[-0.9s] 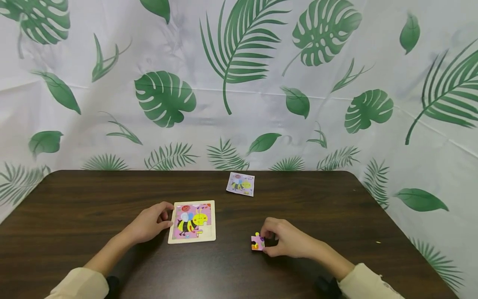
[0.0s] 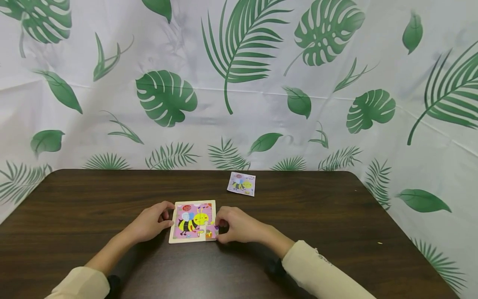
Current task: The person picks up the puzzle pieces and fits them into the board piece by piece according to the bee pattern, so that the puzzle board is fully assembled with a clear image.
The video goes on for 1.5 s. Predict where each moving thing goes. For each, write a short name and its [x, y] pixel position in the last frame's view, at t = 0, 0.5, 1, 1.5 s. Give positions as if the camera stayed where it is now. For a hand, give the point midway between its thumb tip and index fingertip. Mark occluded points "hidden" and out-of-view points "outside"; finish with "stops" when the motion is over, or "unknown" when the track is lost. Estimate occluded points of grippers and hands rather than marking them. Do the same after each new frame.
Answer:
right hand: [219, 233] [212, 231] stops

